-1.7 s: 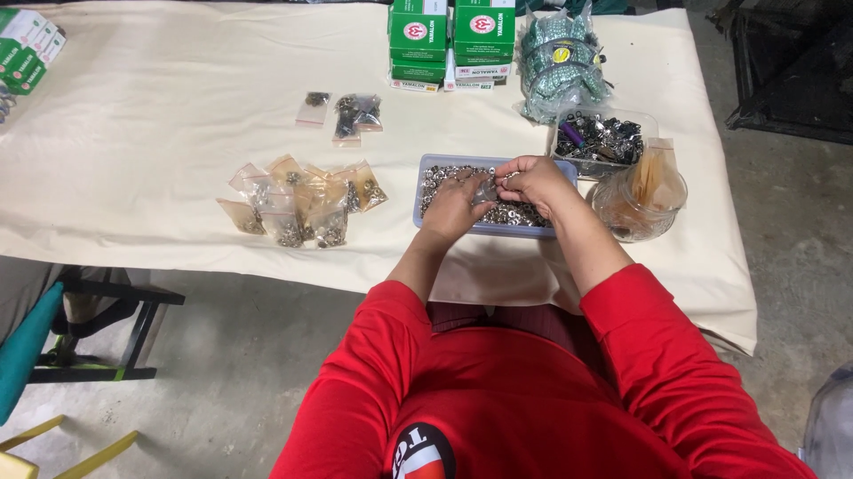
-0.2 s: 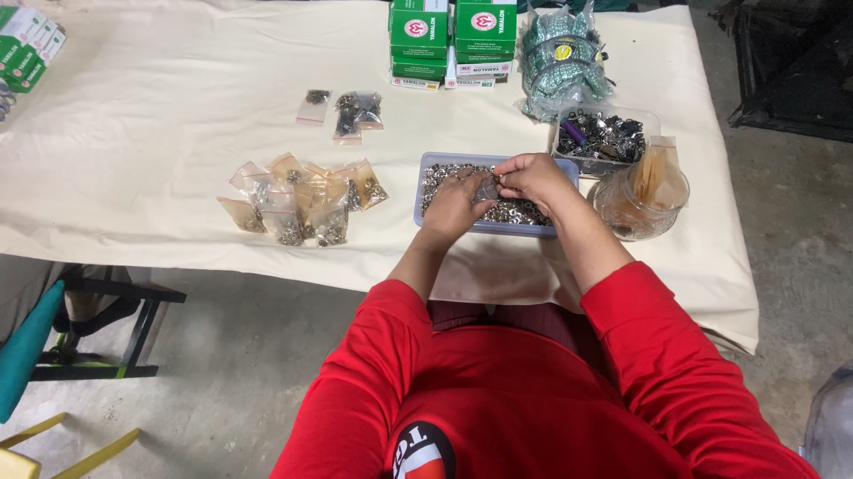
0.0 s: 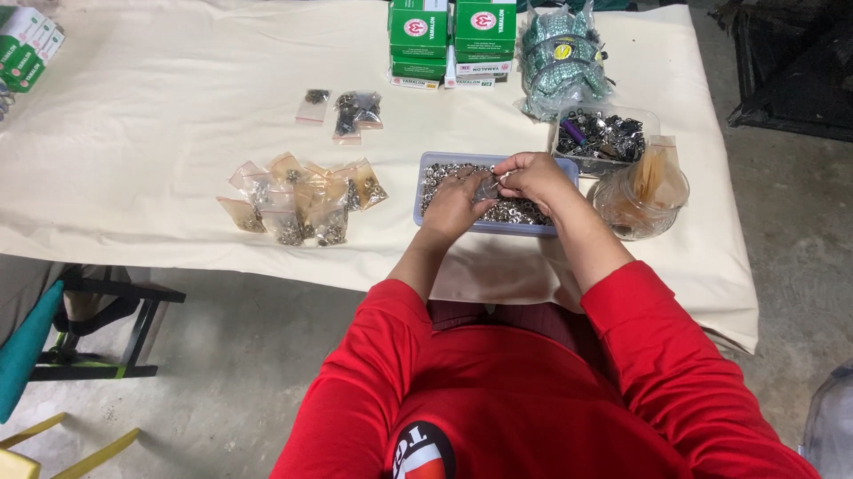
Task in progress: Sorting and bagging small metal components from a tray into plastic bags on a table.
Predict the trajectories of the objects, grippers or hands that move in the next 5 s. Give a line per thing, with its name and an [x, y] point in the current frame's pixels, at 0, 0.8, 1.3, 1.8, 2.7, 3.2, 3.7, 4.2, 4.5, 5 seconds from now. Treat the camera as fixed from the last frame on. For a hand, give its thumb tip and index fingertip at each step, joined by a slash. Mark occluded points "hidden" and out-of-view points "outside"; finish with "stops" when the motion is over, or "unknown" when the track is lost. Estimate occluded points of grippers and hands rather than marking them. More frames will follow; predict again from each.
right hand: [502, 182]/[495, 169] [503, 185]/[494, 171] [508, 179]/[500, 166] [502, 181]/[495, 169] [500, 180]/[494, 169] [505, 181]/[492, 166] [499, 177]/[488, 160] [509, 178]/[496, 153] [501, 192]/[489, 188] [498, 167]/[491, 152]

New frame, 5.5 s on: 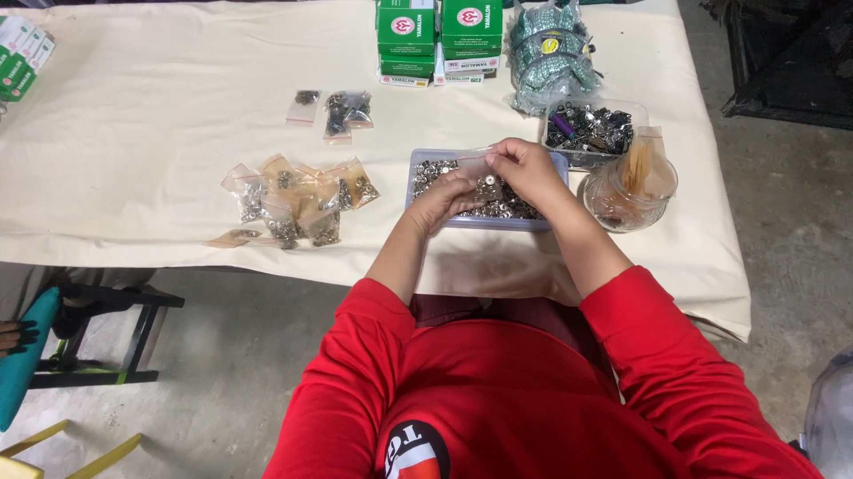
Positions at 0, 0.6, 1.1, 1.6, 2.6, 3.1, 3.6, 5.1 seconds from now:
small clear zip bag of metal snaps: [480, 180] [390, 187] [354, 196] stops
small clear zip bag with red seal: hidden hidden hidden [655, 171] [524, 212] [514, 225] [484, 297] [466, 222]
left hand: [479, 183]/[483, 172] [402, 169]/[406, 166] [347, 193]/[343, 168] [379, 177]/[372, 144] [508, 216]/[508, 212] [518, 228]/[516, 224] [512, 265]/[525, 266] [478, 214]/[477, 203]
right hand: [490, 162]/[487, 160] [521, 189]/[518, 165] [652, 175]/[651, 166] [666, 176]/[678, 162] [555, 214]/[552, 195] [523, 236]/[520, 225] [511, 282]/[504, 282] [543, 190]/[536, 190]

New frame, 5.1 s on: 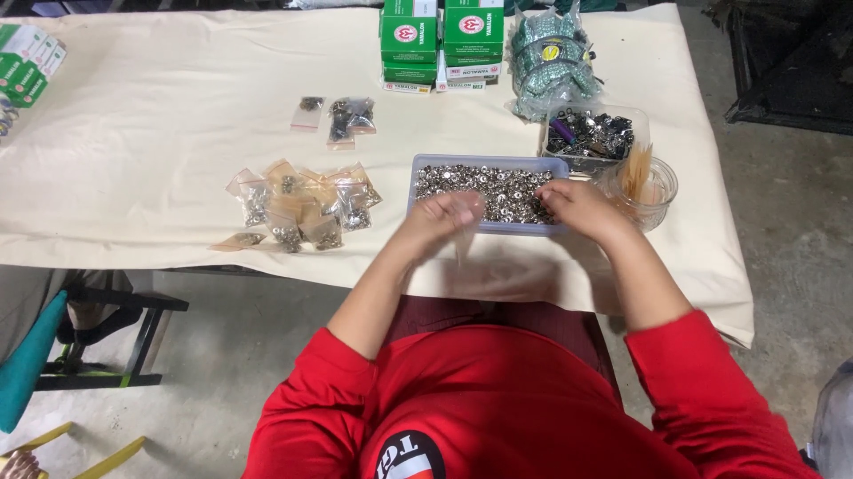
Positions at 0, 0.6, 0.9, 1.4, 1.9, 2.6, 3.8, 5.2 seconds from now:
small clear zip bag with red seal: [467, 226] [459, 169] [477, 182] [482, 188] stops
left hand: [479, 218]/[478, 207] [475, 176]/[459, 147] [487, 196]/[478, 163] [492, 202]/[487, 172] stops
right hand: [543, 195]/[537, 194] [497, 214]/[506, 201] [508, 212]/[505, 207] [528, 172]/[519, 173] [518, 182]/[514, 171] [505, 179]/[499, 165] [502, 176]/[496, 167] [503, 184]/[494, 169]

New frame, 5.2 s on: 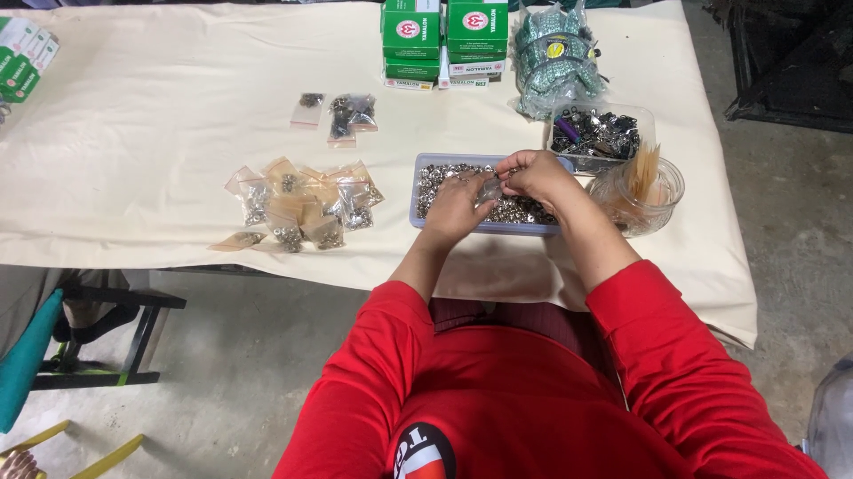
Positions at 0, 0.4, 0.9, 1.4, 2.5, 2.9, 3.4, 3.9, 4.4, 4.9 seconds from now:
right hand: [507, 183]/[498, 168] [506, 182]/[499, 170] [507, 182]/[500, 170] [510, 183]/[501, 170] [509, 189]/[497, 171] [509, 184]/[497, 169] [512, 176]/[501, 169] [517, 207]/[510, 200] [517, 185]/[514, 175] [511, 180]/[504, 169]

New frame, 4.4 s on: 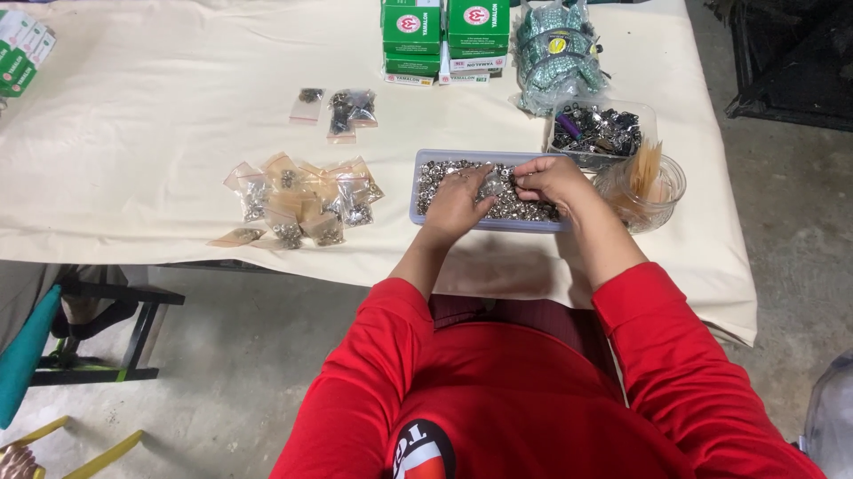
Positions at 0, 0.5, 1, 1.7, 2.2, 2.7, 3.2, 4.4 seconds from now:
left hand: [494, 202]/[491, 167] [494, 202]/[491, 167] [494, 201]/[491, 166] [493, 201]/[490, 168] [493, 201]/[490, 167] [493, 201]/[491, 167] [494, 201]/[492, 168] [512, 195]/[516, 184]
right hand: [518, 182]/[515, 172] [511, 177]/[505, 165] [508, 172]/[501, 163] [509, 167]/[503, 158] [507, 169]/[503, 160] [507, 171]/[500, 163] [519, 185]/[501, 177] [504, 180]/[501, 176]

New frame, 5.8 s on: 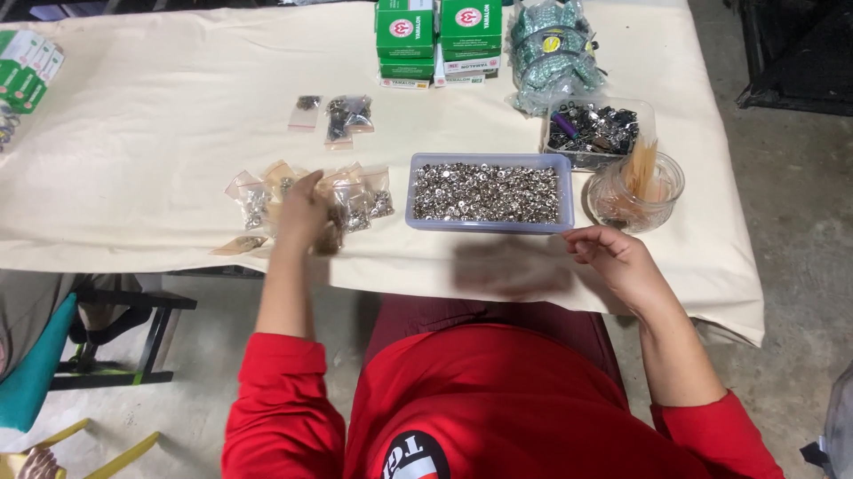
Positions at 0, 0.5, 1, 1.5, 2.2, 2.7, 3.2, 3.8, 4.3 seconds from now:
amber-tinted bag of metal parts: [327, 237] [322, 239] [323, 240] hidden hidden [309, 229] [315, 228] hidden hidden
left hand: [322, 201]/[323, 178] [335, 237]/[327, 220] [313, 240]/[310, 228] [317, 186]/[319, 173] [327, 217]/[269, 216] [295, 248]/[258, 233] [312, 223]/[289, 213] [309, 207]/[306, 211] [315, 193]/[288, 168]
right hand: [578, 247]/[568, 239] [575, 251]/[564, 242] [568, 255]/[556, 248] [571, 258]/[560, 250] [568, 264]/[555, 256] [562, 267]/[551, 260] [566, 268]/[555, 262] [573, 270]/[562, 263] [620, 243]/[612, 237]

